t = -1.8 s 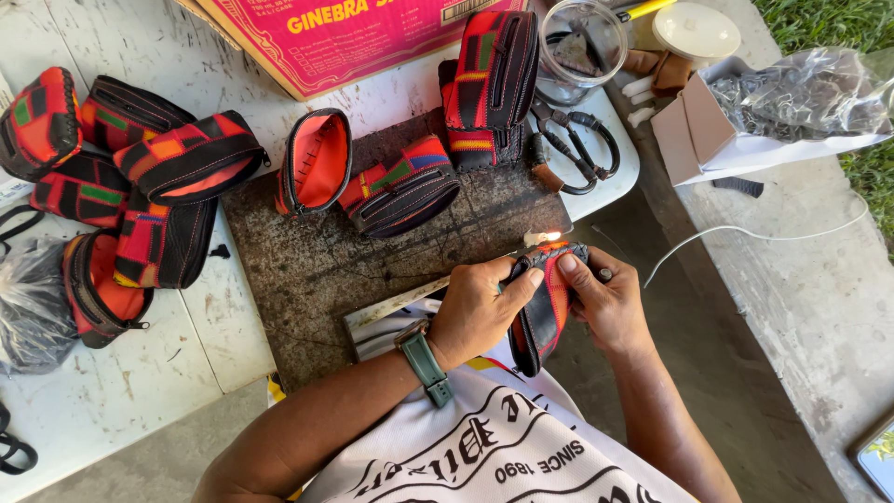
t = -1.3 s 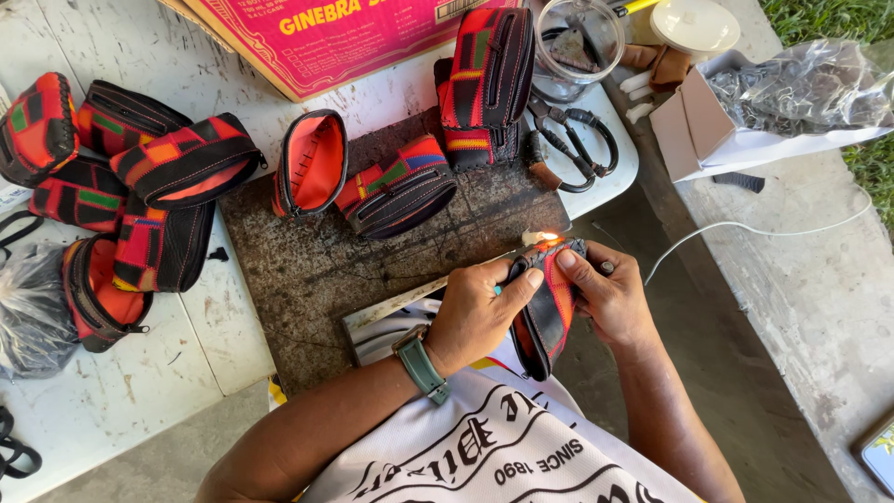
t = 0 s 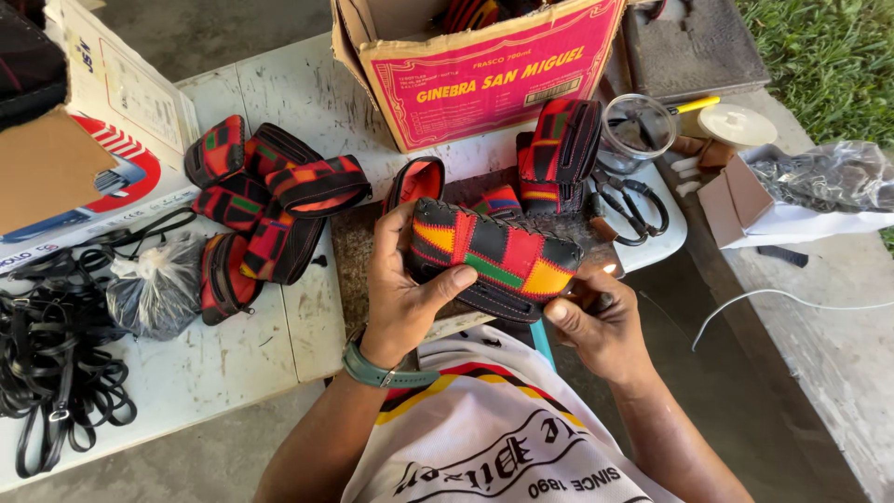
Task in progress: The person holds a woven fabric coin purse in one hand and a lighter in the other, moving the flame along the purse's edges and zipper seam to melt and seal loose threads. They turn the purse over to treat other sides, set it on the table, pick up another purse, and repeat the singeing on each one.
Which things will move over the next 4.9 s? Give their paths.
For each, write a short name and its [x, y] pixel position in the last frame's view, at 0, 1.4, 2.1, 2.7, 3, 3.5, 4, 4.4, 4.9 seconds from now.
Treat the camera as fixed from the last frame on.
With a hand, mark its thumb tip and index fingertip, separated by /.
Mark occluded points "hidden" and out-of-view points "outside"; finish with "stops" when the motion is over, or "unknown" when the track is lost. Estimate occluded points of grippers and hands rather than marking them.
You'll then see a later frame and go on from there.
red patterned woven coin purse: [492, 260] [432, 260] [287, 137] stops
red patterned woven coin purse: [415, 182] [415, 182] [427, 191] [463, 317] [473, 317] [486, 319] [563, 347] [608, 335] [608, 324]
dark metal rod tool: [601, 300] [560, 305] [521, 300] [507, 286] [519, 282] [544, 292] [619, 358] [665, 358] [667, 344]
left hand: [471, 270]/[429, 202] [417, 263]/[374, 211] [417, 218]/[420, 214] [442, 316]/[448, 305] [460, 314]/[447, 306] [475, 315]/[466, 296] [539, 338]/[549, 329] [591, 327]/[597, 319] [590, 309]/[597, 300]
right hand: [555, 304]/[548, 273] [502, 302]/[517, 252] [477, 305]/[474, 271] [478, 314]/[479, 299] [500, 312]/[499, 296] [510, 294]/[522, 287] [579, 354]/[598, 355] [625, 344]/[644, 349] [628, 332]/[647, 337]

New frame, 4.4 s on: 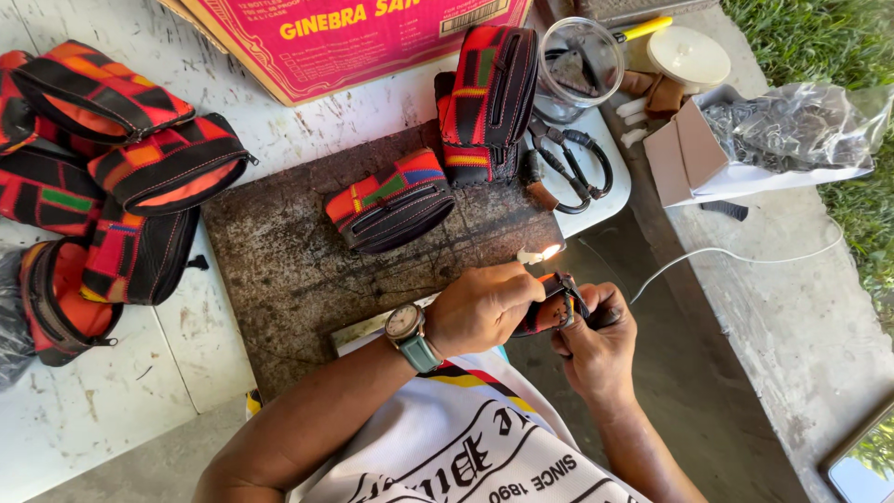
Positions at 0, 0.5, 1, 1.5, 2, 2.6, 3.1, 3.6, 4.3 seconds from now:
red patterned woven coin purse: [549, 305] [549, 295] [534, 294] [539, 319] [523, 329] [449, 302] [445, 314] [440, 287] [433, 291]
yellow lighter: [644, 28] [644, 28] [644, 28] [644, 28] [644, 28] [644, 28] [644, 28] [633, 32] [667, 212]
dark metal rod tool: [605, 317] [607, 304] [597, 293] [605, 313] [618, 309] [694, 84] [410, 271] [396, 282] [390, 294]
left hand: [532, 298]/[538, 293] [530, 282]/[537, 275] [510, 283]/[513, 279] [518, 304]/[519, 295] [497, 316]/[497, 306] [408, 300]/[407, 290] [432, 280]/[442, 219] [416, 282]/[422, 259] [410, 292]/[413, 270]
right hand: [566, 306]/[584, 308] [569, 295]/[587, 297] [557, 287]/[574, 290] [564, 304]/[582, 305] [581, 317]/[583, 292] [673, 104]/[652, 70] [405, 264]/[386, 248] [641, 25]/[622, 21] [636, 218]/[651, 195]

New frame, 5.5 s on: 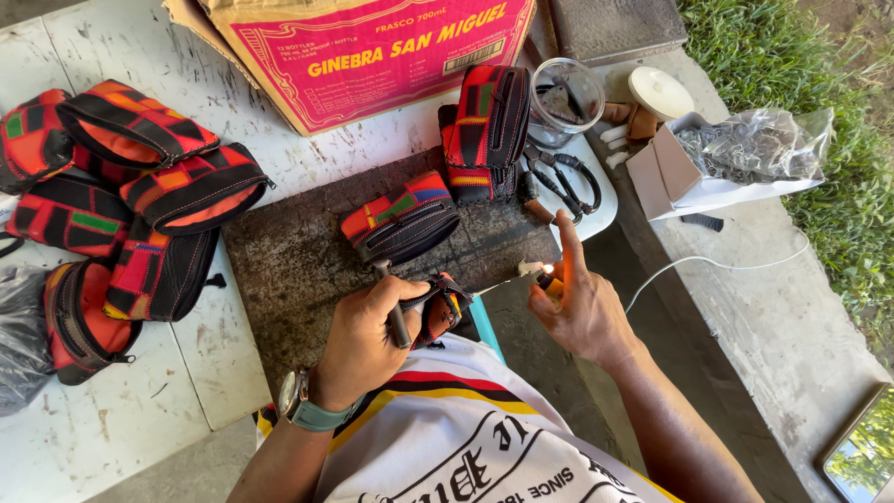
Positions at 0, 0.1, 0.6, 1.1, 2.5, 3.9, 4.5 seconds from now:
red patterned woven coin purse: [440, 310] [441, 310] [476, 325] [473, 340] [510, 332] [538, 314] [538, 313]
yellow lighter: [550, 284] [550, 284] [673, 72] [603, 78] [615, 78] stops
dark metal rod tool: [394, 310] [395, 309] [433, 321] [424, 334] [647, 342] [593, 322] [591, 319]
left hand: [416, 305]/[419, 288] [417, 306]/[421, 289] [453, 319]/[463, 301] [444, 338]/[457, 316] [485, 324]/[486, 311] [524, 295]/[521, 283] [523, 290]/[520, 278]
right hand: [539, 293]/[570, 212] [536, 294]/[569, 213] [666, 82]/[656, 59] [620, 68]/[569, 60] [603, 361]/[616, 322] [558, 316]/[559, 327] [558, 314]/[557, 322]

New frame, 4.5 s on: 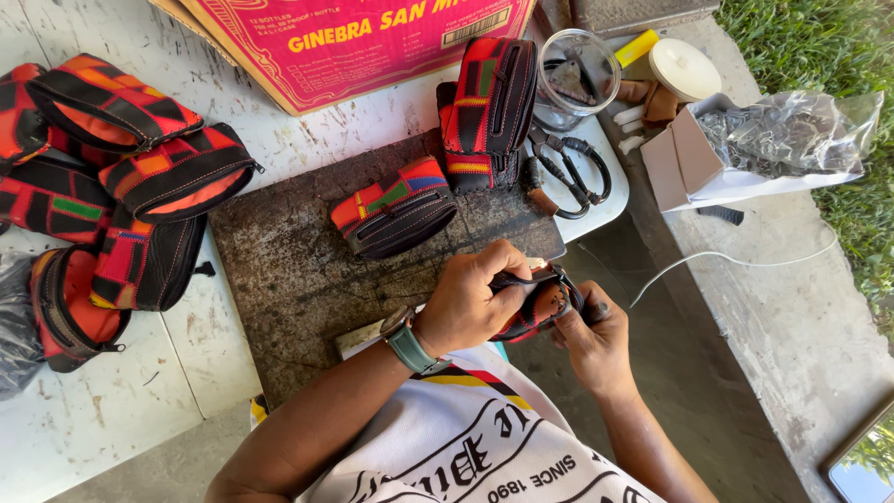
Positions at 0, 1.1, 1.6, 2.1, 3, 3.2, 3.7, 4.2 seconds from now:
red patterned woven coin purse: [539, 305] [523, 331] [480, 315] [470, 303] [448, 303] [448, 318] [423, 325] [417, 303]
dark metal rod tool: [595, 310] [589, 341] [548, 335] [543, 341] [534, 354] [527, 345] [505, 298] [502, 265]
left hand: [524, 282]/[521, 270] [503, 331]/[492, 329] [434, 313]/[463, 296] [452, 347]/[460, 340] [466, 383]/[451, 388] [433, 344]/[446, 342] [413, 297]/[414, 290] [373, 274]/[405, 217]
right hand: [561, 304]/[560, 312] [546, 332]/[553, 322] [506, 321]/[518, 309] [492, 330]/[517, 294] [512, 326]/[499, 307] [484, 329]/[485, 298] [473, 319]/[468, 304] [479, 269]/[463, 272]

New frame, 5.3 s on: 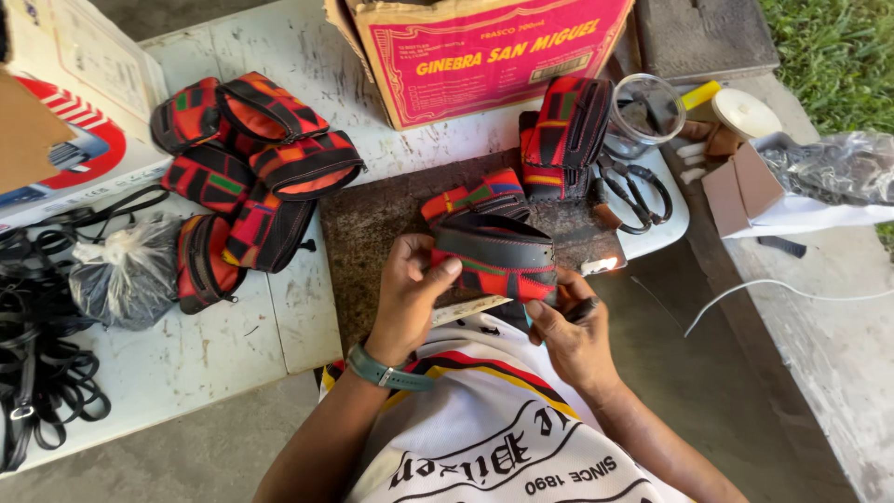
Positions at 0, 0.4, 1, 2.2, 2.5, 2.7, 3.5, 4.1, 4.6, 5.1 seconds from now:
red patterned woven coin purse: [494, 260] [490, 288] [449, 297] [511, 350] [553, 361] [567, 371] [498, 342] [516, 311] [566, 340] [569, 335]
dark metal rod tool: [580, 310] [590, 293] [504, 268] [583, 357] [635, 373] [639, 378] [545, 330] [570, 307] [637, 355] [657, 362]
left hand: [456, 259]/[440, 237] [478, 278]/[469, 271] [441, 295]/[414, 274] [525, 490]/[527, 390] [555, 392]/[561, 334] [546, 358]/[538, 334] [497, 328]/[479, 319] [521, 291]/[503, 286] [549, 337]/[551, 319] [550, 363]/[562, 358]
right hand: [532, 304]/[536, 276] [527, 307]/[517, 269] [476, 298]/[484, 283] [534, 367]/[569, 360] [568, 386]/[605, 373] [574, 383]/[610, 378] [511, 347]/[523, 348] [530, 300]/[551, 308] [584, 342]/[608, 342] [617, 365]/[599, 325]

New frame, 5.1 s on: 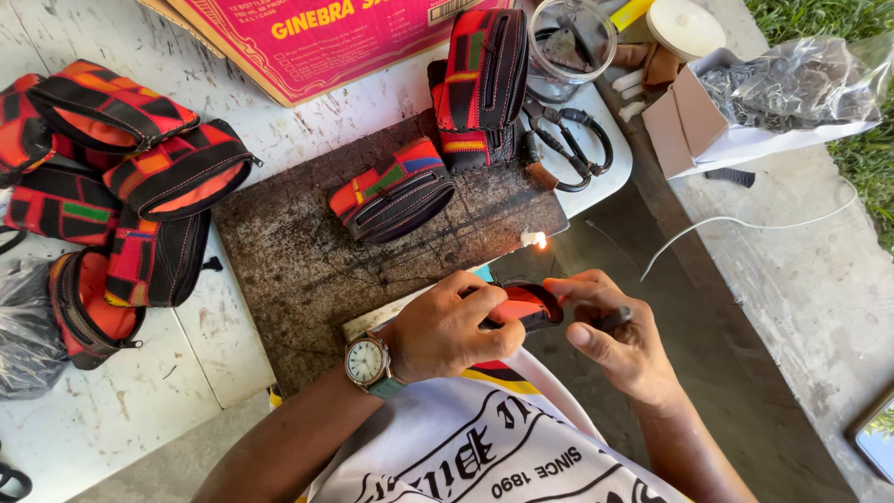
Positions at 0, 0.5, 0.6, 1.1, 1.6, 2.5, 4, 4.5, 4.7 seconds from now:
red patterned woven coin purse: [521, 307] [530, 318] [541, 305] [540, 285] [540, 285] [541, 279] [538, 273] [537, 273] [520, 277]
dark metal rod tool: [612, 320] [612, 300] [657, 262] [686, 253] [680, 253] [676, 252] [670, 251] [669, 252] [651, 265]
left hand: [504, 341]/[514, 336] [513, 315]/[532, 300] [518, 303]/[533, 288] [525, 277]/[536, 263] [528, 277]/[528, 259] [531, 282]/[533, 262] [524, 273]/[525, 260] [524, 274]/[526, 262] [517, 308]/[520, 304]
right hand: [572, 331]/[552, 288] [567, 294]/[564, 283] [617, 274]/[610, 255] [726, 239]/[682, 259] [710, 239]/[680, 243] [689, 249]/[676, 243] [680, 247]/[668, 241] [679, 247]/[665, 241] [653, 263]/[646, 253]

